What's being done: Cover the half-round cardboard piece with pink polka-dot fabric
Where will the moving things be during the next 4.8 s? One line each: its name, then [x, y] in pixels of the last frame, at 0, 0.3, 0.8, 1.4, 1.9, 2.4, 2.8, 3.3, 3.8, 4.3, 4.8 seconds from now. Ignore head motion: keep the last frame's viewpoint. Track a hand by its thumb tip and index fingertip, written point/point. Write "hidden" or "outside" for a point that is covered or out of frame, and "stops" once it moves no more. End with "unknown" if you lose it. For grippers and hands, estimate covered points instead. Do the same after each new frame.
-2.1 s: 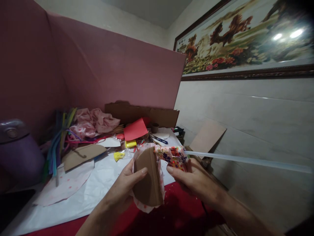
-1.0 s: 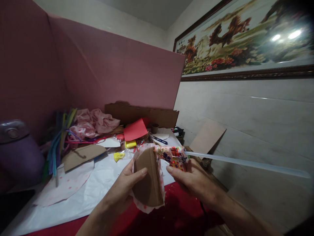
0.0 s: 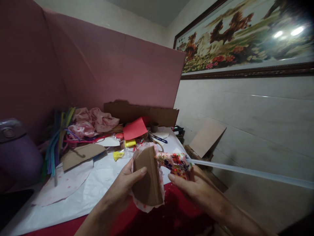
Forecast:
half-round cardboard piece with pink polka-dot fabric: [148, 178] [148, 177] [143, 170] [143, 169] [141, 159] [142, 136] [137, 120] [135, 125] stops
floral-patterned hot glue gun: [177, 163] [178, 162] [187, 155] [182, 163] [194, 147] stops
left hand: [148, 167]/[145, 150] [148, 167]/[144, 150] [144, 161]/[138, 148] [145, 159]/[136, 147] [139, 149]/[129, 133] [140, 125]/[134, 110] [134, 113]/[132, 101] [131, 117]/[129, 107] [129, 118]/[127, 107] [133, 118]/[136, 110] [137, 118]/[139, 107]
right hand: [170, 172]/[170, 184] [170, 171]/[167, 179] [184, 160]/[182, 157] [187, 171]/[183, 166] [166, 142]/[156, 145] unknown

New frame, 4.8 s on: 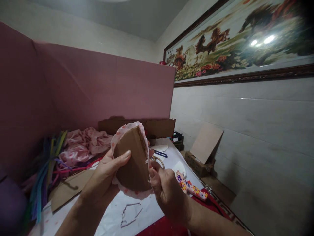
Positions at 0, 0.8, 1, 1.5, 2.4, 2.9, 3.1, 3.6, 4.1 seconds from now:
half-round cardboard piece with pink polka-dot fabric: [132, 160] [137, 161] [139, 165] [140, 164] [148, 169] [149, 171] [150, 172] [151, 173] [154, 176]
left hand: [133, 151]/[135, 137] [136, 156]/[138, 139] [138, 158]/[141, 144] [141, 156]/[144, 144] [149, 162]/[152, 154] [152, 166]/[154, 159] [154, 167]/[156, 159] [155, 170]/[157, 159] [157, 173]/[158, 163]
right hand: [151, 170]/[143, 162] [155, 148]/[153, 172] [155, 150]/[155, 175] [157, 154]/[155, 177] [161, 142]/[155, 159] [163, 147]/[165, 173] [162, 150]/[164, 170] [167, 136]/[163, 155] [167, 142]/[169, 164]

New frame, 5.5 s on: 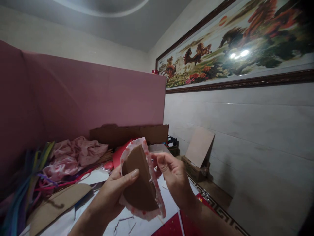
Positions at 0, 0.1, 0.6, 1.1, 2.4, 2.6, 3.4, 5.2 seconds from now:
half-round cardboard piece with pink polka-dot fabric: [140, 179] [139, 177] [137, 177] [138, 177] [133, 168] [132, 167] [127, 164] [141, 162]
left hand: [140, 171]/[144, 158] [139, 168]/[143, 155] [137, 165]/[138, 149] [139, 168]/[141, 157] [135, 160]/[135, 144] [132, 158]/[132, 143] [127, 155]/[124, 140] [136, 181]/[141, 156]
right hand: [157, 156]/[151, 162] [154, 160]/[149, 168] [147, 163]/[147, 176] [146, 159]/[152, 177] [149, 166]/[145, 182] [155, 164]/[141, 177] [155, 192]/[158, 202] [150, 159]/[155, 165]

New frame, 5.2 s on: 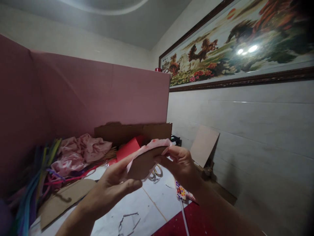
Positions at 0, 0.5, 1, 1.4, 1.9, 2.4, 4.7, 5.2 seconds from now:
half-round cardboard piece with pink polka-dot fabric: [146, 159] [128, 162] [107, 168] [107, 155] [118, 160] [124, 154] hidden hidden
floral-patterned hot glue gun: [183, 192] [183, 192] [183, 192] [183, 192] [183, 192] [183, 192] [183, 189] [189, 181]
right hand: [156, 157]/[161, 163] [157, 148]/[152, 153] [142, 167]/[134, 171] [142, 173]/[143, 176] [142, 160]/[146, 161] [143, 158]/[144, 159] [188, 202]/[185, 189] [189, 191]/[186, 183]

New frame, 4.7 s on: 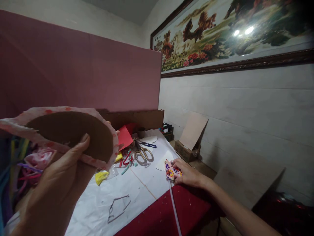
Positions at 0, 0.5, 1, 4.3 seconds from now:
half-round cardboard piece with pink polka-dot fabric: hidden hidden [97, 140] [113, 149]
floral-patterned hot glue gun: [172, 171] [177, 164] [184, 160] [155, 178]
right hand: [175, 182]/[174, 171] [176, 173]/[175, 166] [184, 169]/[183, 172] [147, 190]/[150, 208]

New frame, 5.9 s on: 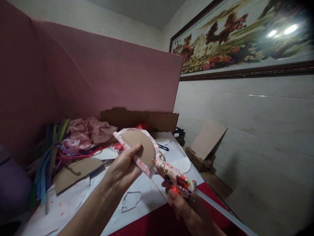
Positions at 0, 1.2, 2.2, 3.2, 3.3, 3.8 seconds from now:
floral-patterned hot glue gun: [176, 180] hidden [171, 197] [177, 190] [176, 189] [175, 186]

